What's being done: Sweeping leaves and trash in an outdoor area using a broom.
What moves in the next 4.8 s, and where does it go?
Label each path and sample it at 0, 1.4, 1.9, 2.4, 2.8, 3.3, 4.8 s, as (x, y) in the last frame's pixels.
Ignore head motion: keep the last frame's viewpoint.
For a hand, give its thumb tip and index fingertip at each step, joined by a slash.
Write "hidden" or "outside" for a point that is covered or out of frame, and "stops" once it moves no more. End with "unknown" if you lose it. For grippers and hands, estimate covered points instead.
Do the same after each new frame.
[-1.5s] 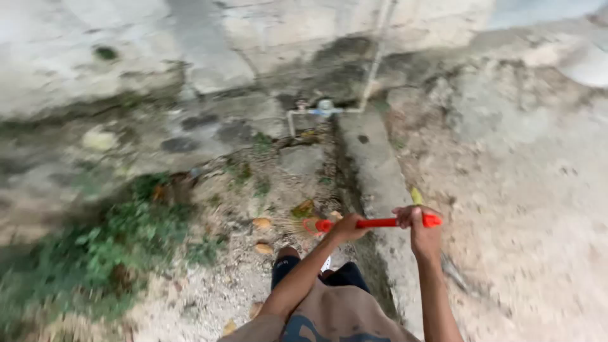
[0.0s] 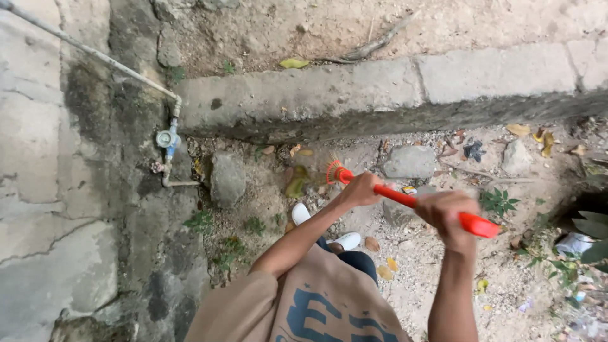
orange-handled straw broom: (385, 191) (388, 205) (363, 213) (385, 226) (410, 273) (411, 281) (383, 308)
left hand: (391, 186)/(374, 193) (396, 206)/(383, 206) (370, 218)/(360, 218) (374, 223)/(374, 220) (405, 272)/(397, 265) (402, 275)/(395, 270) (371, 289)/(359, 286)
right hand: (449, 215)/(450, 230) (422, 233)/(430, 248) (369, 233)/(382, 249) (425, 277)/(425, 285) (437, 317)/(432, 321) outside outside

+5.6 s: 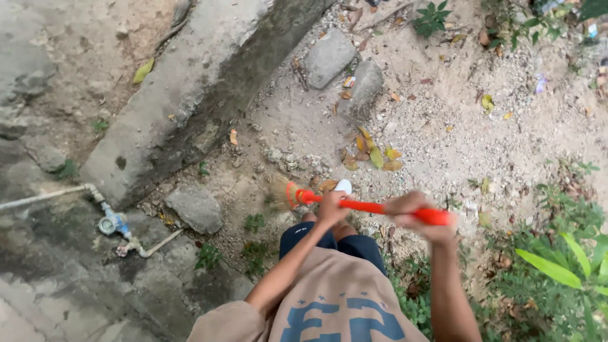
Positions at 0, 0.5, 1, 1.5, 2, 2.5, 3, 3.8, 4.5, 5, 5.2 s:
orange-handled straw broom: (350, 204) (392, 195) (394, 199) (423, 199) (418, 181) (459, 76) outside outside outside (481, 45) (529, 45)
left hand: (353, 200)/(347, 204) (394, 195)/(388, 195) (396, 196)/(391, 198) (434, 196)/(422, 197) (403, 174)/(397, 174) (440, 87)/(431, 89) (460, 12)/(445, 21) outside outside (464, 79)/(457, 76) (498, 80)/(481, 78)
right hand: (400, 222)/(406, 222) (495, 238)/(487, 243) (468, 245)/(480, 245) (422, 251)/(456, 258) (496, 231)/(496, 244) outside/(591, 135) outside outside outside (522, 8)/(516, 33) outside/(593, 58)

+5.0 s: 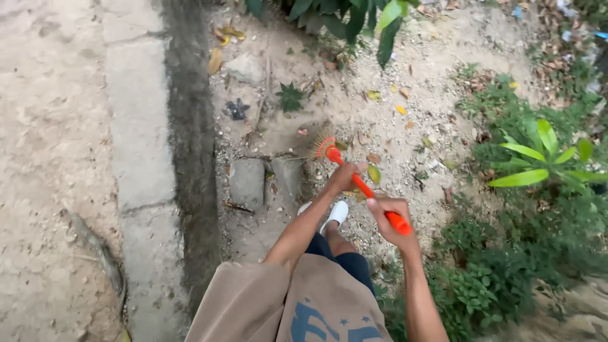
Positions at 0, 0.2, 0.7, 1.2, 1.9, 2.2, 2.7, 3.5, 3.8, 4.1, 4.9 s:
orange-handled straw broom: (357, 181) (390, 189) (368, 182) (395, 180) (435, 197) (495, 236) (472, 233) (476, 163) (446, 133) (465, 123) (522, 171)
left hand: (363, 177)/(357, 177) (387, 183)/(375, 187) (363, 182)/(356, 183) (395, 181)/(385, 184) (423, 190)/(417, 193) (473, 236)/(464, 236) (444, 231)/(440, 231) (451, 170)/(442, 168) (432, 145)/(421, 149) (451, 137)/(439, 141) (499, 190)/(489, 186)
right hand: (369, 201)/(380, 216) (453, 217)/(442, 238) (402, 201)/(404, 216) (450, 207)/(455, 214) (478, 219)/(483, 230) (557, 262)/(548, 277) (537, 275)/(525, 287) (572, 192)/(540, 208) (543, 127)/(518, 149) (542, 116)/(523, 141) (605, 175)/(585, 190)

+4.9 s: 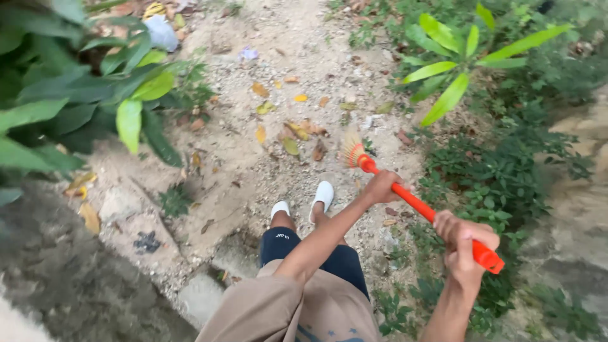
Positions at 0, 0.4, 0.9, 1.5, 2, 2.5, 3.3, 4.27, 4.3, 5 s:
orange-handled straw broom: (399, 190) (384, 175) (380, 157) (364, 150) (399, 136) (383, 115) (365, 73) (278, 26) (278, 20) outside
cluster of yellow and brown leaves: (296, 137) (324, 119) (243, 112) stops
left hand: (406, 190)/(395, 190) (381, 187)/(381, 187) (374, 169)/(374, 168) (363, 166)/(361, 162) (392, 150)/(389, 150) (377, 130)/(377, 131) (368, 90)/(361, 94) (294, 48)/(289, 57) (294, 42)/(288, 51) outside/(252, 9)
right hand: (457, 223)/(452, 244) (462, 199)/(453, 218) (425, 161)/(420, 178) (418, 146)/(414, 168) (450, 136)/(441, 158) (447, 121)/(440, 143) (389, 62)/(387, 84) outside/(309, 9) outside outside

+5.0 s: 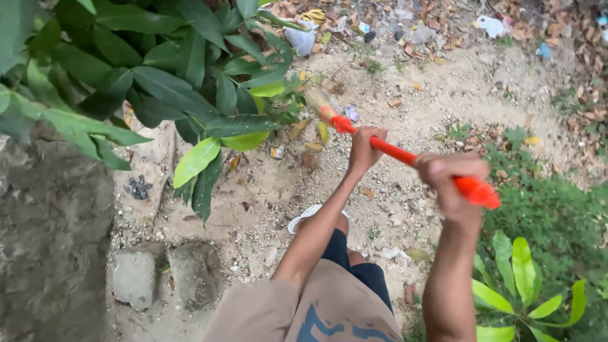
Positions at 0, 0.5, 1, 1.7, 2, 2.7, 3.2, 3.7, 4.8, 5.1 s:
orange-handled straw broom: (382, 145) (339, 120) (315, 106) (352, 84) (362, 118) (435, 183) (420, 276) (419, 336) (466, 329) (435, 209)
left hand: (383, 131)/(376, 145) (346, 110)/(340, 122) (325, 97)/(322, 109) (362, 87)/(361, 94) (371, 124)/(371, 126) (428, 188)/(415, 186) (393, 279)/(394, 275) (388, 318)/(387, 314) (432, 320)/(432, 315) (411, 216)/(410, 214)
right hand: (429, 161)/(427, 182) (358, 129)/(365, 145) (321, 116)/(334, 128) (376, 88)/(373, 99) (389, 89)/(391, 107) (533, 229)/(497, 247) (447, 310)/(436, 313) outside outside (497, 264)/(475, 274)

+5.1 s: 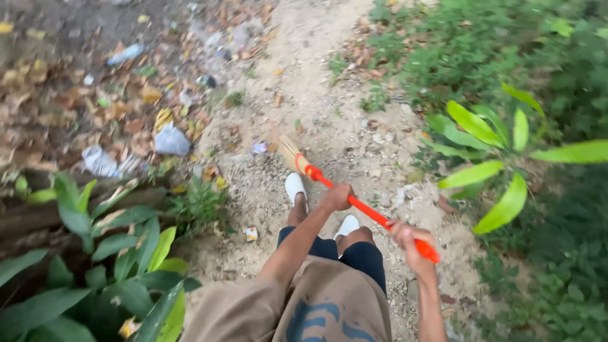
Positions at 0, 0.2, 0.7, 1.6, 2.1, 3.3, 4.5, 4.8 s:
orange-handled straw broom: (351, 199) (336, 170) (278, 149) (313, 78) (246, 97) (210, 49) (93, 38) (107, 71)
left hand: (356, 202)/(354, 201) (347, 173)/(342, 176) (295, 160)/(296, 160) (328, 96)/(325, 98) (267, 111)/(266, 111) (235, 58)/(237, 63) (119, 47)/(126, 53) (131, 84)/(126, 78)
right hand: (407, 228)/(407, 245) (394, 190)/(394, 214) (321, 141)/(325, 166) (336, 58)/(343, 82) (272, 46)/(281, 68) (200, 12)/(215, 27) outside (60, 2)/(70, 10)

